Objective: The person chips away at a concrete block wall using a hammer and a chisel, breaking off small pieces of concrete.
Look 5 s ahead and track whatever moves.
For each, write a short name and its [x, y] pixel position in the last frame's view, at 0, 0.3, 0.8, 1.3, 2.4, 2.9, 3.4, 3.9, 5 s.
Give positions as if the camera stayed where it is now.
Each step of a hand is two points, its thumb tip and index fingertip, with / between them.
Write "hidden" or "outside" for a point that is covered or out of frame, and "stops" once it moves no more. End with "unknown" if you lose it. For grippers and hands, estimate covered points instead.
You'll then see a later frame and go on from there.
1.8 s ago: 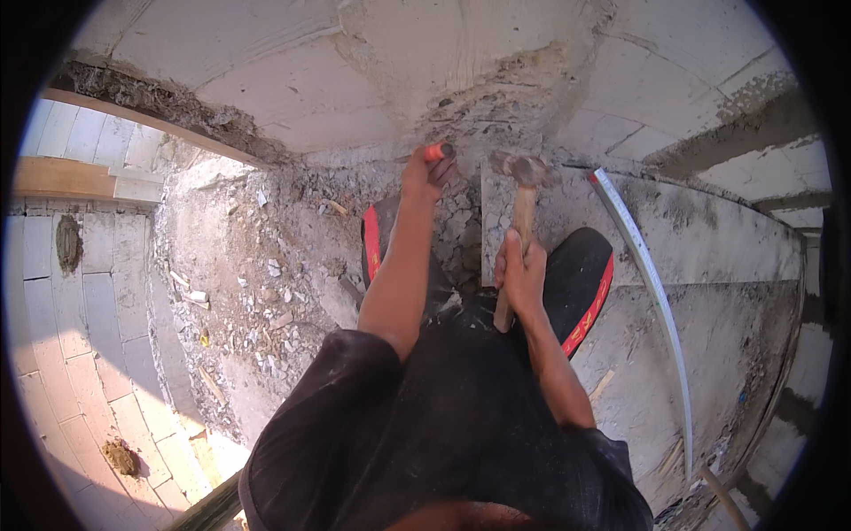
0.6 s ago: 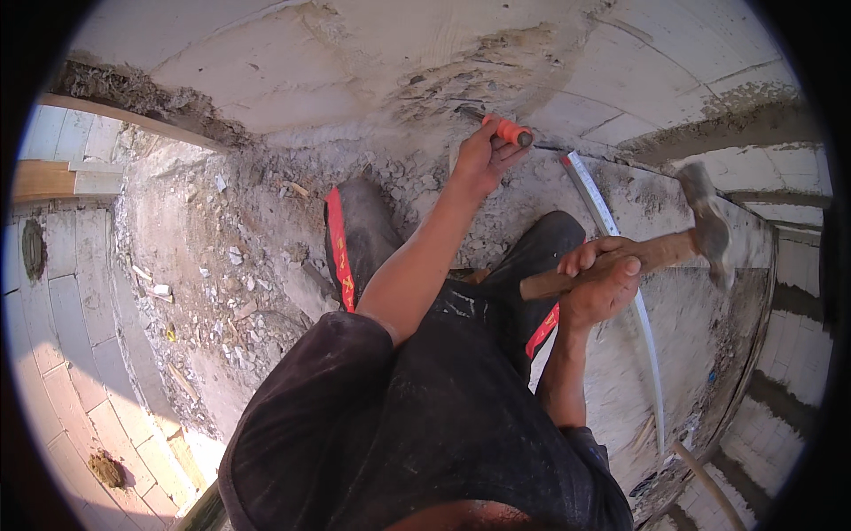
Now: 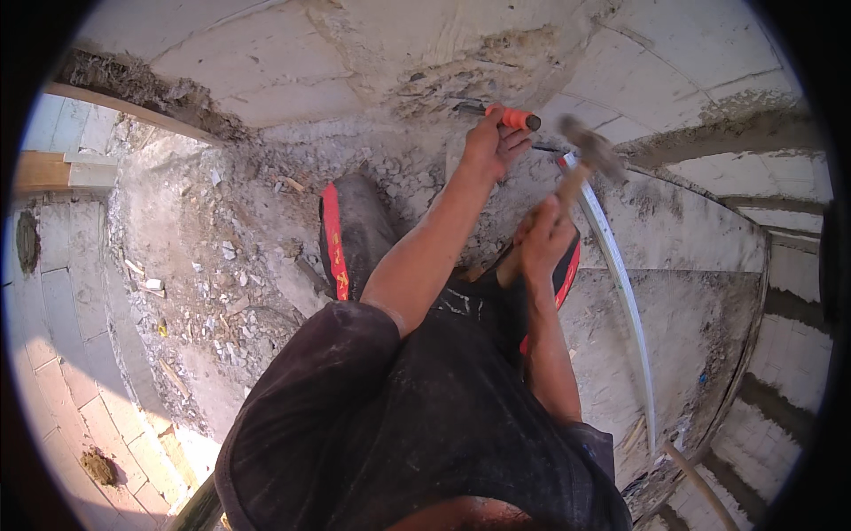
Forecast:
wooden-handled ball-peen hammer: [564, 196] [623, 219] [546, 184] [594, 221] [528, 188] [534, 210] [563, 225] [550, 239] [565, 248]
chisel with orange grip: [499, 115] [498, 114] [492, 112] [482, 147] [478, 113] [474, 151] [463, 151] [444, 155] [456, 134]
left hand: [498, 107]/[512, 110] [495, 107]/[508, 110] [493, 103]/[509, 106] [478, 140]/[489, 149] [473, 102]/[494, 109] [468, 144]/[484, 150] [462, 146]/[474, 156] [441, 146]/[455, 152] [446, 123]/[462, 128]
right hand: [585, 209]/[560, 214] [595, 205]/[569, 213] [563, 185]/[548, 203] [587, 221]/[564, 243] [531, 196]/[520, 217] [524, 214]/[518, 240] [552, 233]/[537, 256] [536, 247]/[532, 265] [511, 246]/[528, 232]

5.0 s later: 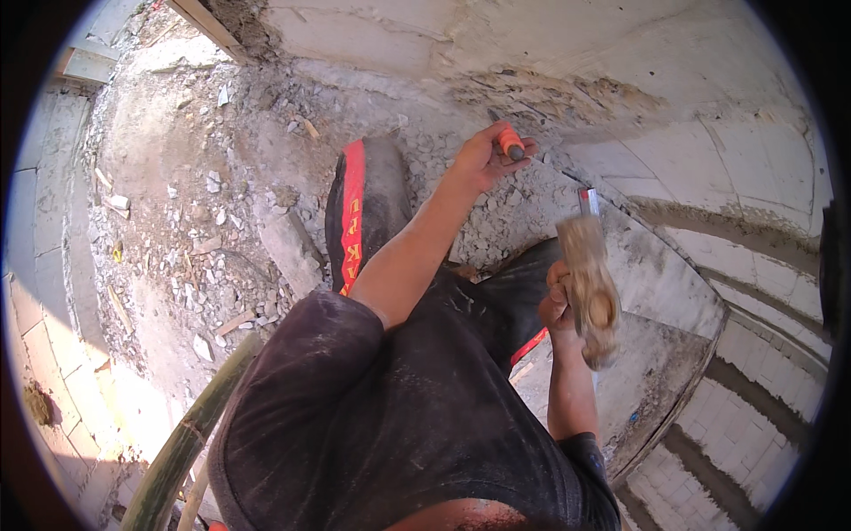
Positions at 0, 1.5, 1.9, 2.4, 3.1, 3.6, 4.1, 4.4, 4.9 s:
wooden-handled ball-peen hammer: [582, 281] [628, 246] [619, 242] [627, 258] [642, 252] [555, 199] [584, 241] [605, 318] [619, 408]
chisel with orange grip: [507, 137] [517, 126] [514, 129] [520, 122] [518, 123] [517, 120] [516, 141] [440, 204] [374, 298]
left hand: [501, 122]/[514, 132] [513, 114]/[529, 123] [509, 118]/[526, 126] [513, 108]/[532, 118] [511, 108]/[528, 120] [511, 109]/[529, 120] [512, 128]/[519, 134] [450, 198]/[448, 197] [398, 282]/[395, 254]
right hand: [534, 264]/[551, 255] [585, 226]/[573, 245] [592, 230]/[569, 243] [605, 229]/[581, 238] [606, 224]/[577, 226] [573, 208]/[560, 221] [575, 236]/[562, 258] [605, 310]/[583, 322] [618, 401]/[600, 420]

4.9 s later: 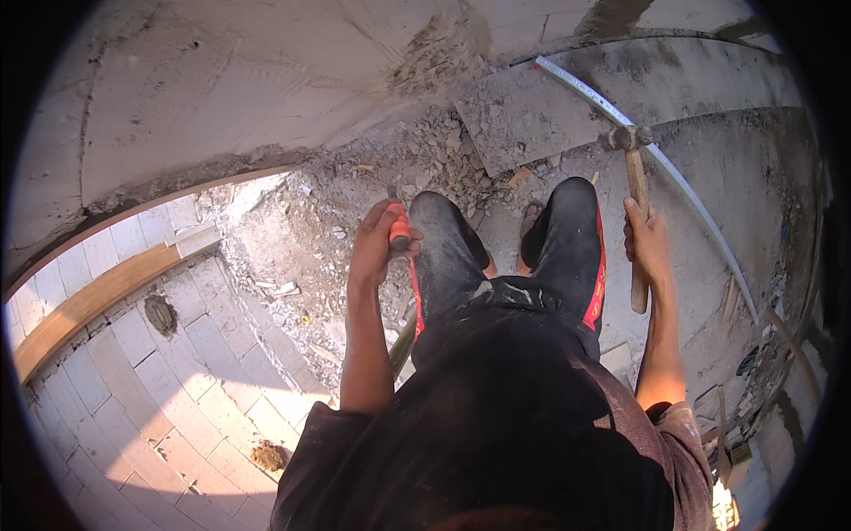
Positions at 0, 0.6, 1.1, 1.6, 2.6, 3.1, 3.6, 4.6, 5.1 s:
wooden-handled ball-peen hammer: [638, 203] [602, 397] [566, 346] [353, 371] [380, 285] [459, 234] [473, 229] [466, 220] [457, 221]
chisel with orange grip: [398, 222] [345, 245] [269, 177] [266, 225] [395, 155] [478, 126] [466, 103] [466, 95] [463, 90]
left hand: [395, 210]/[399, 200] [380, 266]/[353, 224] [290, 171]/[288, 151] [277, 249]/[283, 231] [396, 177]/[409, 173] [483, 142]/[492, 138] [478, 115]/[478, 107] [480, 103]/[475, 97] [477, 97]/[472, 92]
right hand: [627, 198]/[631, 223] [601, 368]/[594, 388] [572, 319]/[558, 333] [359, 356]/[353, 359] [380, 274]/[377, 279] [456, 226]/[451, 232] [464, 223]/[464, 223] [464, 213]/[460, 202] [458, 212]/[456, 197]

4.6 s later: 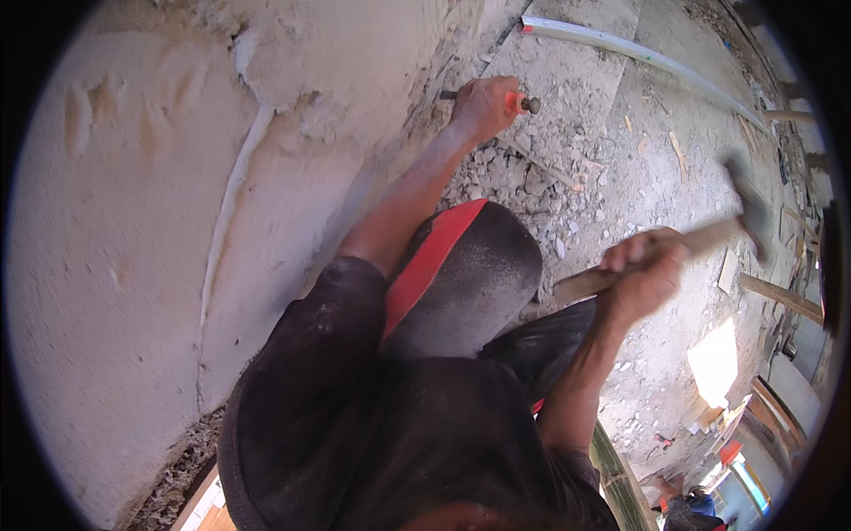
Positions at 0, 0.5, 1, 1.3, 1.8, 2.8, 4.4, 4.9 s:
wooden-handled ball-peen hammer: [682, 250] [707, 255] [710, 250] [648, 184] [618, 232] [722, 239] [656, 192] [580, 149]
chisel with orange grip: [495, 100] [488, 94] [488, 91] [484, 93] [504, 155] [500, 89] [490, 93] [485, 86]
left hand: [522, 99]/[509, 96] [515, 92]/[503, 90] [517, 87]/[504, 87] [500, 90]/[489, 89] [528, 153]/[523, 151] [528, 91]/[518, 85] [514, 96]/[503, 90] [505, 91]/[493, 87]
right hand: [675, 242]/[647, 234] [699, 242]/[667, 227] [659, 218]/[642, 210] [635, 185]/[612, 199] [602, 228]/[593, 249] [713, 234]/[682, 212] [608, 182]/[609, 185] [572, 157]/[575, 164]

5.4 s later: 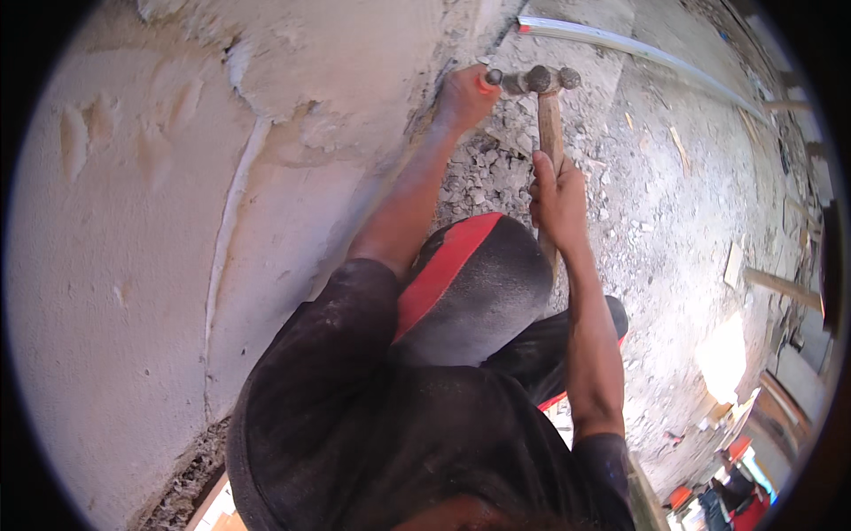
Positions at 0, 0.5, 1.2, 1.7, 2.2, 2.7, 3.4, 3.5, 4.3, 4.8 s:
wooden-handled ball-peen hammer: [551, 153] [549, 158] [603, 230] [609, 271] [615, 266] [639, 233] [606, 171] [635, 187] [621, 223] [697, 246]
chisel with orange grip: [477, 84] [471, 85] [512, 166] [501, 186] [506, 87] [517, 74] [502, 78] [503, 76] [514, 83] [513, 73]
left hand: [498, 86]/[486, 85] [486, 88]/[474, 90] [532, 168]/[521, 163] [517, 192]/[512, 186] [533, 95]/[524, 92] [542, 85]/[536, 77] [529, 80]/[519, 74] [529, 80]/[520, 75] [545, 92]/[534, 85] [540, 83]/[530, 74]
right hand: [552, 160]/[557, 163] [538, 162]/[539, 184] [590, 229]/[584, 246] [601, 267]/[589, 283] [603, 264]/[595, 280] [625, 234]/[616, 251] [591, 172]/[577, 192] [619, 178]/[594, 193] [608, 223]/[593, 244] [696, 248]/[660, 239]

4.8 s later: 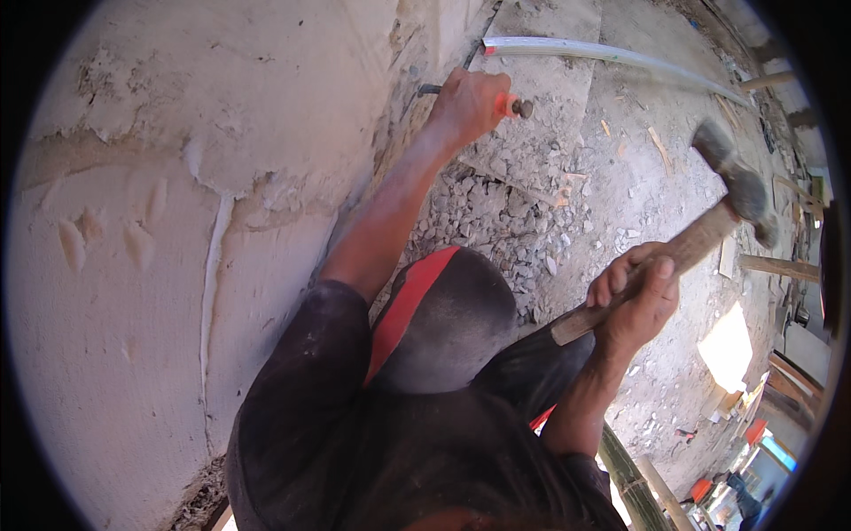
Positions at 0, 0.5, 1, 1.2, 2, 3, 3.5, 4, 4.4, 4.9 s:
wooden-handled ball-peen hammer: [675, 256] [561, 184] [607, 182] [637, 204] [578, 277] [586, 179] [612, 206] [598, 262] [591, 270] [587, 319]
chisel with orange grip: [481, 100] [473, 96] [472, 92] [476, 85] [477, 145] [470, 117] [474, 135] [478, 158] [480, 161] [470, 169]
left hand: [509, 106]/[498, 98] [504, 92]/[489, 90] [503, 89]/[485, 87] [503, 86]/[488, 82] [505, 146]/[493, 142] [499, 110]/[484, 112] [498, 138]/[488, 133] [503, 164]/[490, 158] [501, 166]/[493, 171] [496, 167]/[494, 173]
right hand: [673, 258]/[637, 253] [577, 195]/[557, 212] [590, 189]/[573, 209] [584, 177]/[567, 191] [569, 273]/[560, 293] [579, 175]/[567, 199] [599, 204]/[584, 226] [596, 263]/[582, 279] [586, 266]/[576, 282] [579, 312]/[573, 323]

